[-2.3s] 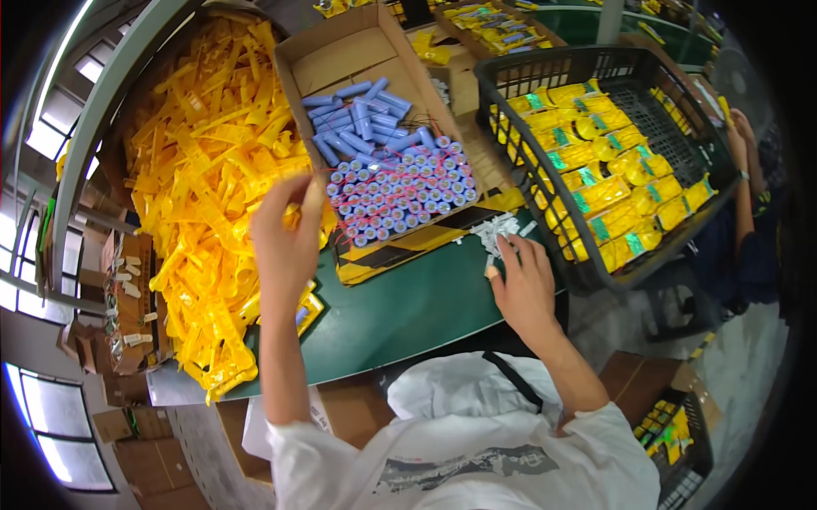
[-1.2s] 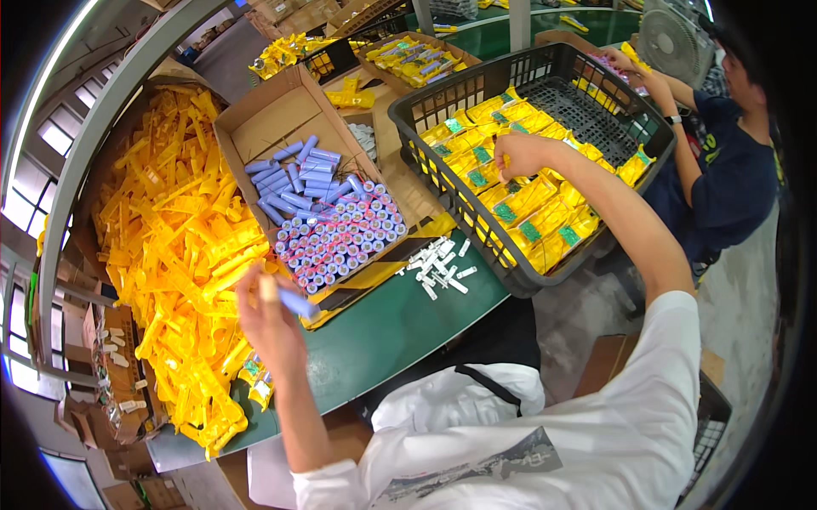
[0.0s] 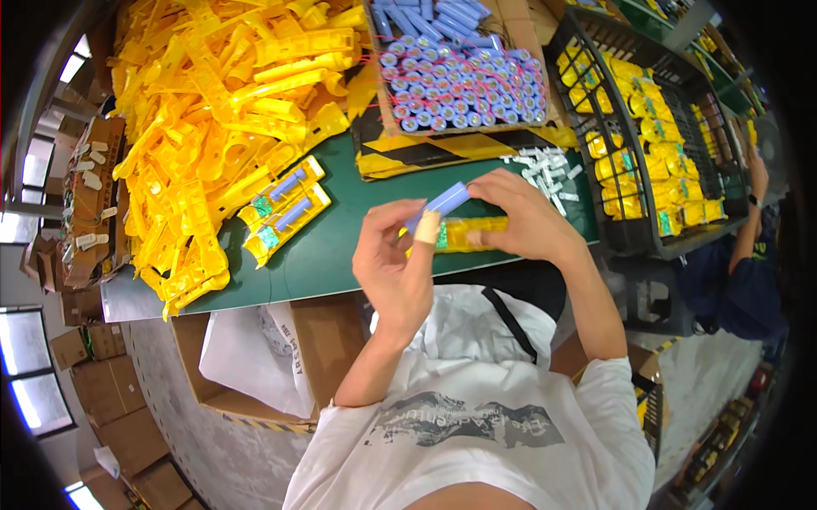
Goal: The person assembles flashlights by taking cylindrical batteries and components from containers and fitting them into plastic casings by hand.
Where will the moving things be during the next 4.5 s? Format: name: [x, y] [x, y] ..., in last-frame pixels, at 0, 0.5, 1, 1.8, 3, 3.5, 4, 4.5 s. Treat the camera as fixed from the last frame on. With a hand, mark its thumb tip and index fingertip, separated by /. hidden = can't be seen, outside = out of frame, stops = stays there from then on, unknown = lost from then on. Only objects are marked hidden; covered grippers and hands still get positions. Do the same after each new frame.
blue cylindrical battery with wires: [438, 207] [517, 233] [572, 250] [500, 207] [512, 228] [487, 238] [483, 234] [499, 217]
yellow flashlight casing with circuit board: [457, 235] [464, 220] [459, 223] [458, 233] [460, 236] [458, 236] [459, 239] [462, 241]
left hand: [429, 219]/[411, 204] [505, 241]/[442, 178] [473, 226]/[473, 208] [476, 248]/[468, 233] [475, 242]/[474, 232] [464, 244]/[466, 233] [450, 243]/[449, 234] [450, 247]/[450, 238]
right hand: [470, 236]/[460, 195] [509, 249]/[508, 212] [573, 249]/[568, 230] [504, 225]/[488, 187] [502, 239]/[502, 208] [500, 244]/[482, 218] [491, 246]/[475, 221] [505, 237]/[510, 221]

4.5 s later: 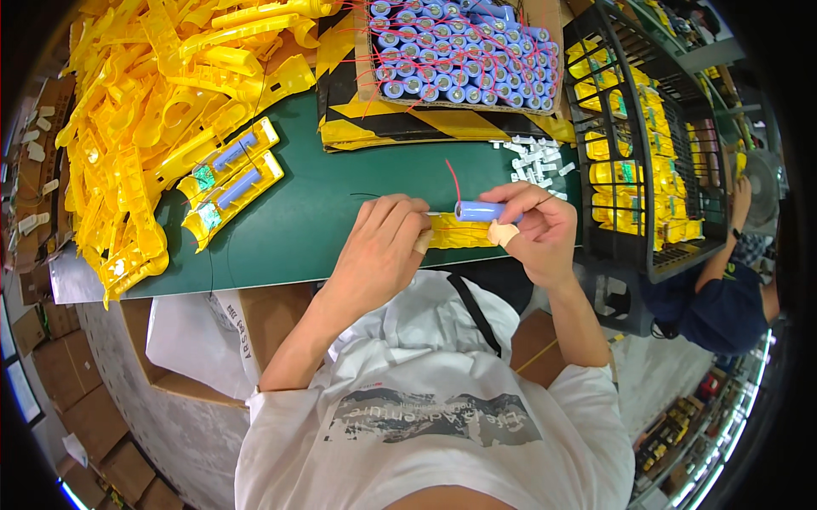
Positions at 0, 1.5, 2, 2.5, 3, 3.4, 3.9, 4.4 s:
blue cylindrical battery with wires: [485, 212] [460, 237] [465, 235] [460, 237] [517, 217] [503, 216] [483, 230] [463, 233]
left hand: [421, 235]/[423, 227] [425, 238]/[427, 232] [424, 247]/[433, 231] [431, 256]/[432, 250] [430, 250]/[437, 245] [425, 245]/[444, 234] [415, 247]/[436, 234] [421, 248]/[436, 238]
right hand: [490, 235]/[498, 218] [472, 250]/[463, 231] [471, 247]/[470, 228] [470, 250]/[471, 232] [506, 234]/[515, 204] [490, 233]/[501, 208] [485, 243]/[487, 220] [479, 247]/[460, 225]

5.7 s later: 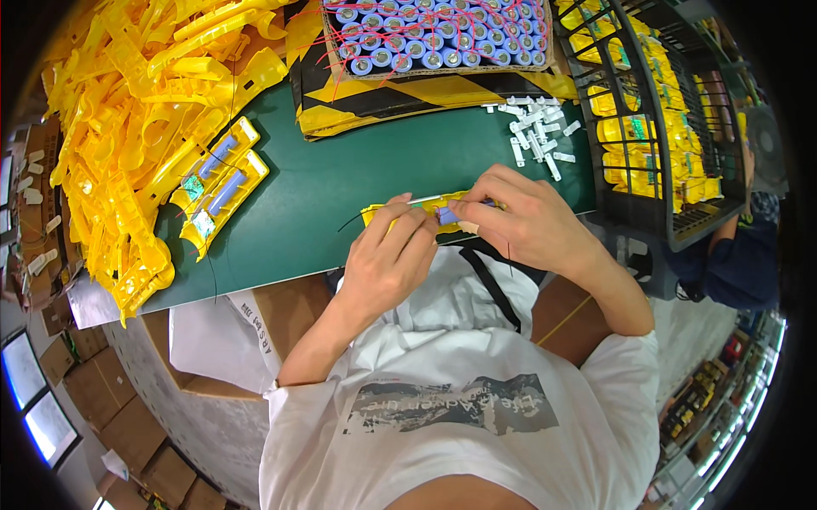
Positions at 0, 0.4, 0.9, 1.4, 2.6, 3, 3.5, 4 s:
blue cylindrical battery with wires: [451, 215] [462, 208] [461, 213] [454, 212] [470, 226] [471, 223] [473, 220] [487, 216]
yellow flashlight casing with circuit board: [430, 214] [433, 211] [437, 216] [432, 216] [453, 227] [458, 225] [462, 224] [474, 218]
left hand: [423, 229]/[431, 222] [420, 227]/[428, 222] [420, 231]/[432, 218] [421, 226]/[429, 210] [452, 236]/[451, 214] [456, 232]/[450, 215] [460, 241]/[456, 216] [465, 237]/[461, 220]
right hand: [482, 223]/[461, 213] [479, 222]/[465, 214] [469, 226]/[457, 207] [454, 223]/[448, 206] [471, 234]/[464, 217] [473, 231]/[471, 218] [480, 231]/[472, 216] [506, 219]/[507, 204]

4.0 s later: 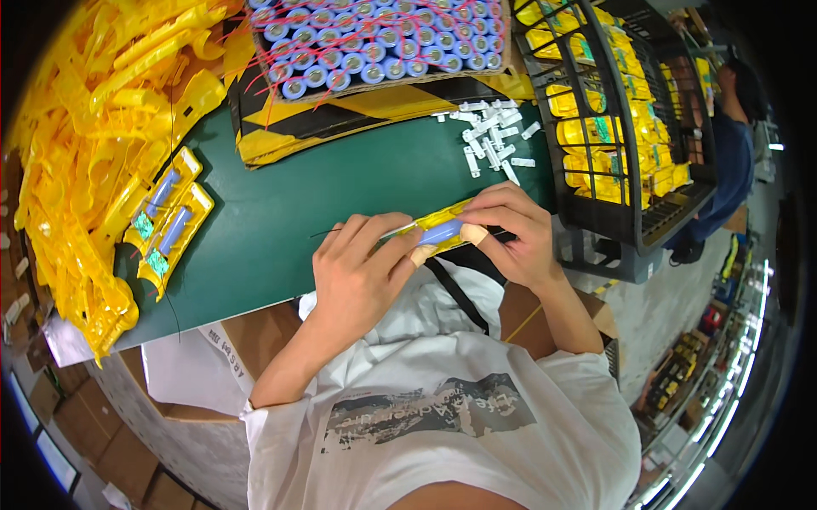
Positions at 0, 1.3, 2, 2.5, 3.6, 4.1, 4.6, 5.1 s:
blue cylindrical battery with wires: [442, 232] [398, 207] [369, 200] [334, 222] [207, 247] [204, 247] stops
yellow flashlight casing with circuit board: [428, 235] [382, 211] [356, 202] [322, 227] [199, 253] [198, 255] stops
yellow flashlight casing with circuit board: hidden hidden [632, 114] [632, 114] [632, 114] [555, 104] [632, 146] [376, 231]
left hand: [420, 255]/[415, 239] [365, 232]/[367, 212] [346, 225]/[347, 208] [325, 258]/[314, 238] [304, 228]/[286, 214] [597, 134]/[584, 95] [616, 193]/[667, 92] [404, 237]/[406, 218]
right hand: [462, 232]/[463, 217] [443, 218]/[448, 209] [416, 219]/[418, 203] [382, 239]/[384, 219] [272, 249]/[259, 216] [357, 238]/[351, 214] [450, 236]/[460, 191] [434, 229]/[420, 193]

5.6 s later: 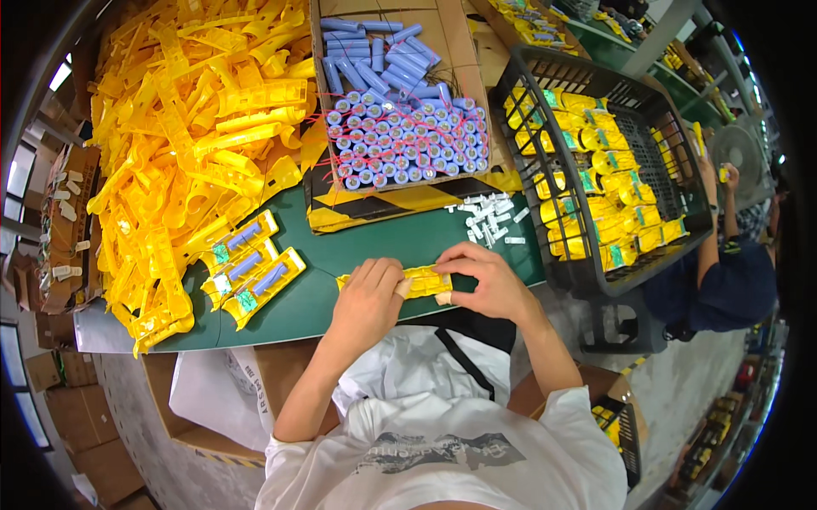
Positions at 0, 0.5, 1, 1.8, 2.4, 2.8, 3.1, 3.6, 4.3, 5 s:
yellow flashlight casing with circuit board: [402, 283] [397, 279] [400, 283] [394, 283] [395, 279] [390, 286] [389, 286] [384, 289] [384, 292] [390, 288]
blue cylindrical battery with wires: hidden hidden hidden [413, 64] [454, 249] [431, 266] [415, 278] [407, 284] [401, 290] [400, 286]
left hand: [406, 286]/[398, 281] [400, 284]/[395, 281] [402, 287]/[395, 283] [396, 288]/[388, 283] [385, 284]/[378, 280] [382, 292]/[372, 291] [382, 291]/[375, 287] [378, 295]/[374, 289] [383, 300]/[375, 297] [382, 294]/[382, 286]
right hand: [446, 295]/[439, 271] [438, 284]/[437, 270] [438, 287]/[436, 274] [413, 64]/[422, 52] [443, 261]/[454, 221] [434, 273]/[433, 247] [424, 287]/[415, 266] [414, 296]/[409, 279] [422, 295]/[406, 283] [414, 297]/[411, 285]

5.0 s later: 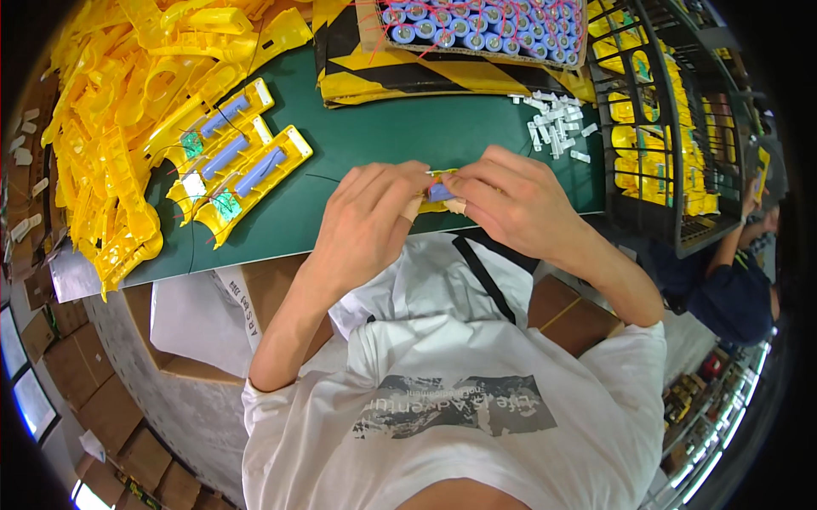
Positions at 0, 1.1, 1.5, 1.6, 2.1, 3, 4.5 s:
yellow flashlight casing with circuit board: [428, 191] [426, 199] [413, 177] [410, 170] [420, 171] [422, 173] [301, 171]
blue cylindrical battery with wires: [442, 191] [453, 200] [422, 173] [420, 168] [432, 167] [443, 167] [313, 161]
small white plastic piece: hidden hidden [571, 156] [563, 162] [497, 162] [477, 154] [340, 138]
left hand: [417, 199]/[420, 189] [425, 219]/[425, 201] [393, 198]/[391, 178] [401, 193]/[396, 164] [440, 186]/[434, 156] [448, 188]/[446, 159] [323, 180]/[315, 149]
right hand: [458, 208]/[458, 191] [462, 223]/[454, 201] [558, 178]/[572, 162] [548, 189]/[564, 169] [496, 180]/[491, 165] [484, 149]/[475, 142] [493, 174]/[494, 149]

